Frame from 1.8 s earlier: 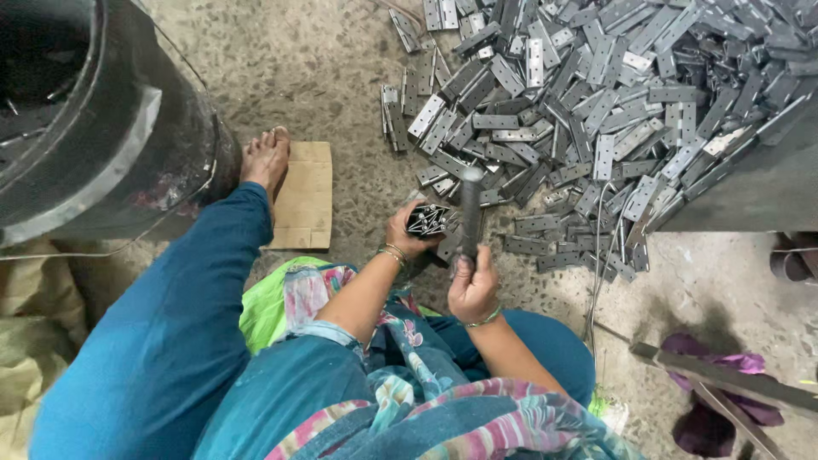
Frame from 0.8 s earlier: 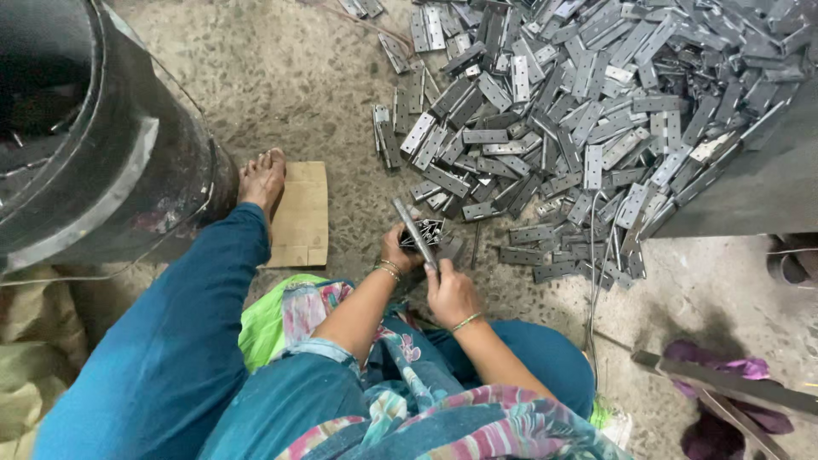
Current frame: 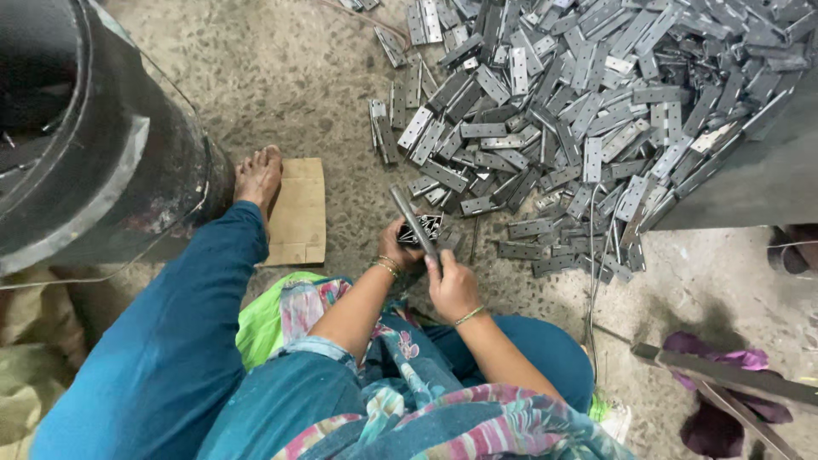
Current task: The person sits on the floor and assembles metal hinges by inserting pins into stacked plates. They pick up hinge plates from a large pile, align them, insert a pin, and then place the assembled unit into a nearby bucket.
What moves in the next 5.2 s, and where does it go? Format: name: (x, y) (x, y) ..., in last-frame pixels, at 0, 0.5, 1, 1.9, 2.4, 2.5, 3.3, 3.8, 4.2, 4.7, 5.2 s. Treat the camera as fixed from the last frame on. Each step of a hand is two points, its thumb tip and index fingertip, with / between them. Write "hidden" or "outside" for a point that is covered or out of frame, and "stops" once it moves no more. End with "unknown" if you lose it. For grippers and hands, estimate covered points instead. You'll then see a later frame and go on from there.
stack of metal hinges: (419, 231) (419, 234) (406, 211) (36, 125) hidden hidden hidden hidden hidden hidden hidden
long steel bolt: (415, 225) (469, 210) (493, 230) (497, 234) (524, 228) (527, 227) (515, 226) stops
bunch of open steel hinges: hidden hidden hidden hidden hidden hidden (518, 256) (503, 206) (448, 229) (437, 227) (406, 224)
left hand: (433, 250)/(418, 219) (435, 248)/(418, 220) (402, 207)/(405, 200) (42, 29)/outside (333, 143)/(362, 58) (351, 145)/(374, 74) (358, 281)/(386, 265) (385, 251)/(404, 230) (388, 259)/(397, 238) (419, 255)/(408, 229) (415, 235)/(409, 224)
right hand: (428, 259)/(440, 263) (478, 240)/(487, 244) (484, 232)/(491, 226) (478, 221)/(488, 208) (489, 256)/(496, 247) (505, 252)/(512, 244) (542, 239)/(541, 223) (497, 204)/(498, 198) (451, 227)/(452, 226) (442, 239)/(447, 229) (432, 237)/(424, 230)

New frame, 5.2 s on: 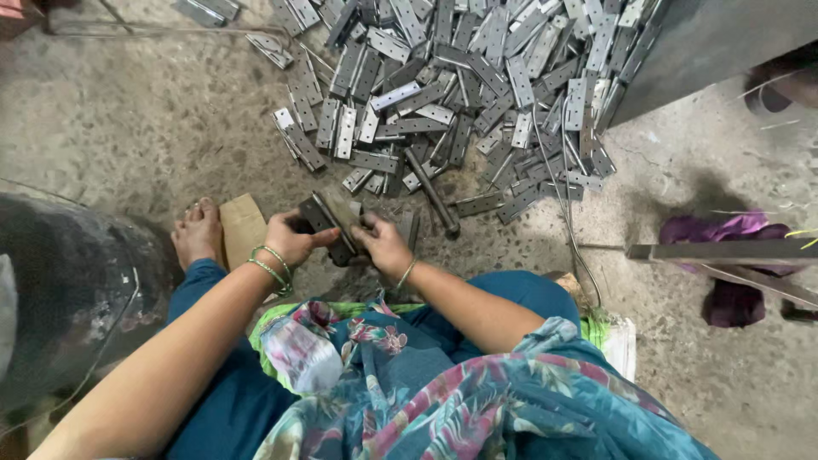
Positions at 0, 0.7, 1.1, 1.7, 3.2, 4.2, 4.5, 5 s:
bunch of open steel hinges: (327, 226) (298, 211) (280, 195) (273, 204) (263, 216) (306, 199) (300, 198) (300, 212)
steel hinge: (479, 204) (472, 210) (444, 175) (352, 208) (367, 218) (340, 215) (363, 207) (397, 192)
left hand: (337, 236)/(329, 226) (303, 207)/(301, 190) (290, 196)/(287, 179) (292, 197)/(290, 187) (293, 211)/(285, 205) (348, 223)/(326, 195) (336, 198)/(323, 184) (330, 210)/(317, 195)
right hand: (354, 231)/(348, 225) (476, 206)/(470, 196) (443, 174)/(445, 165) (379, 226)/(373, 226) (382, 222)/(386, 216) (360, 233)/(356, 208) (371, 241)/(367, 198) (414, 194)/(415, 188)

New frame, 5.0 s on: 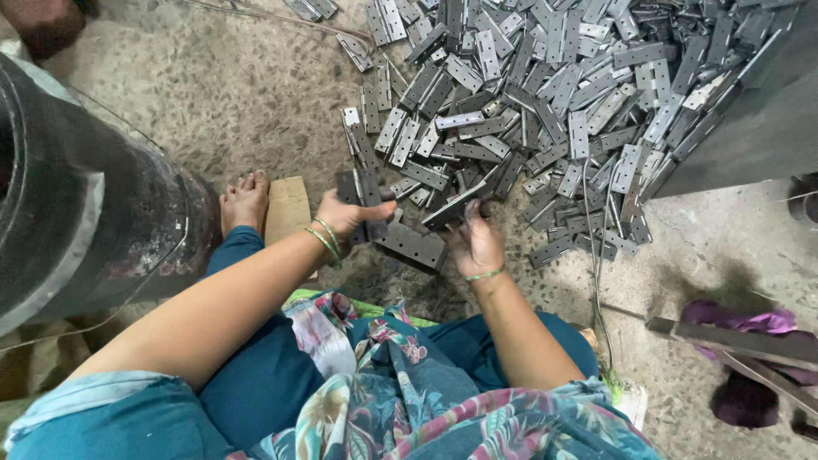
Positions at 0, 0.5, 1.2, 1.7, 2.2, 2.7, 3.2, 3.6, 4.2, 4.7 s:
bunch of open steel hinges: (362, 204) (325, 197) (292, 181) (324, 190) (365, 189) (369, 191) (365, 195) (361, 190) (329, 202) (314, 200)
steel hinge: (455, 204) (406, 211) (389, 209) (395, 204) (394, 206) (409, 205) (416, 204) hidden hidden hidden
left hand: (392, 208)/(380, 192) (348, 198)/(341, 182) (315, 173)/(308, 158) (357, 197)/(351, 185) (398, 210)/(378, 187) (391, 211)/(377, 182) (381, 191)/(378, 178) (383, 195)/(379, 182) (338, 200)/(347, 194) (328, 190)/(337, 187)
right hand: (468, 211)/(470, 205) (403, 228)/(412, 210) (401, 235)/(401, 220) (409, 228)/(405, 221) (409, 229)/(404, 216) (427, 214)/(416, 212) (438, 213)/(435, 205) (398, 234)/(400, 212) (552, 187)/(581, 180) (561, 184)/(574, 184)

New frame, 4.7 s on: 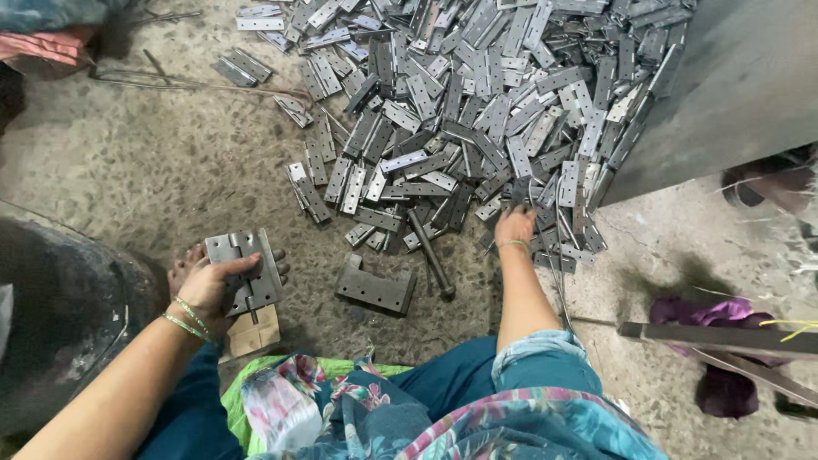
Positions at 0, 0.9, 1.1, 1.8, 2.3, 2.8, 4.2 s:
bunch of open steel hinges: (243, 271) (273, 261) (277, 268) (228, 254) (250, 240) (248, 245) (246, 258)
steel hinge: (519, 194) (383, 263) (359, 248) (237, 252) hidden hidden hidden
steel hinge: hidden hidden hidden (377, 209) (376, 235) (365, 267) (367, 275)
left hand: (256, 259)/(268, 253) (284, 247)/(290, 244) (287, 246)/(294, 247) (229, 263)/(253, 225) (269, 241)/(270, 224) (263, 239)/(267, 227) (265, 255)/(261, 239)
right hand: (506, 206)/(519, 204) (397, 262)/(403, 264) (381, 261)/(382, 252) (382, 224)/(375, 196) (393, 239)/(387, 236) (383, 281)/(382, 281) (378, 279)/(384, 274)

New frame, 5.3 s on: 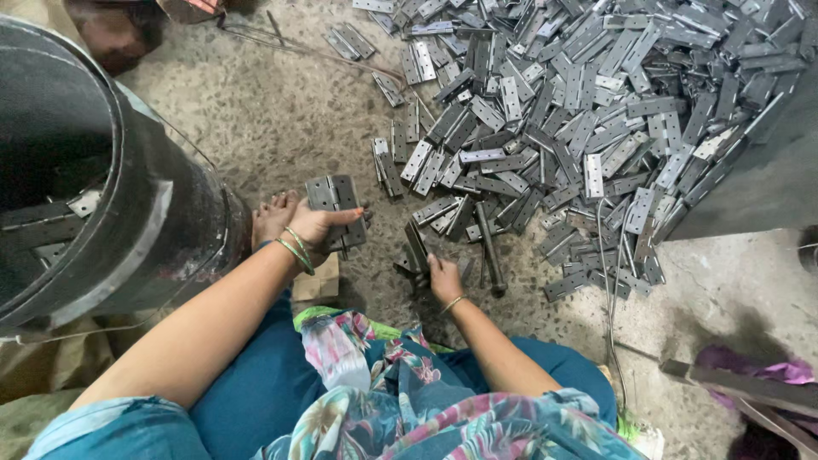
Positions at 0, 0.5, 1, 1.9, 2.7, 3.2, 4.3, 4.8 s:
bunch of open steel hinges: (336, 212) (373, 212) (381, 210) (377, 211) (350, 203) (349, 206) (361, 212) (344, 223)
steel hinge: (417, 247) (404, 226) (423, 227) hidden hidden hidden hidden hidden
steel hinge: hidden hidden hidden (572, 240) (557, 248) (470, 217) (364, 220) hidden
left hand: (355, 214)/(350, 198) (402, 228)/(390, 201) (396, 227)/(377, 194) (396, 219)/(394, 197) (368, 204)/(368, 183) (366, 205)/(370, 190) (371, 211)/(377, 207) (354, 219)/(359, 209)
right hand: (427, 252)/(427, 264) (417, 255)/(419, 238) (439, 241)/(430, 241) (555, 251)/(574, 247) (563, 251)/(561, 253) (481, 237)/(464, 233) (378, 277)/(381, 236) (548, 235)/(571, 227)

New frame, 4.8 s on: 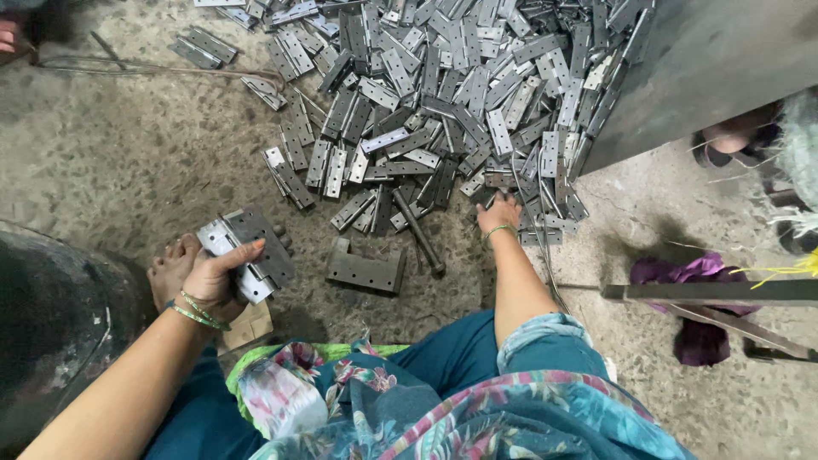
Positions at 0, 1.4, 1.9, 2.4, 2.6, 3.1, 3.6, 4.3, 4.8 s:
bunch of open steel hinges: (247, 254) (286, 254) (301, 248) (265, 250) (262, 253) (273, 254) (286, 250) (356, 233) (373, 245)
steel hinge: (487, 198) (439, 175) (303, 253) hidden hidden hidden hidden hidden hidden
steel hinge: hidden hidden hidden (494, 202) (493, 205) (461, 205) (308, 232) hidden hidden
left hand: (257, 247)/(262, 234) (295, 249)/(303, 239) (305, 242)/(318, 234) (270, 240)/(282, 233) (267, 242)/(276, 235) (281, 243)/(291, 238) (265, 223)/(296, 214) (376, 235)/(366, 222) (388, 268)/(367, 228)
right hand: (477, 207)/(497, 194) (460, 173)/(461, 166) (312, 332)/(287, 314) (477, 211)/(492, 206) (475, 218)/(494, 217) (468, 209)/(477, 212) (331, 256)/(328, 235) (365, 275)/(364, 230) (385, 263)/(392, 226)

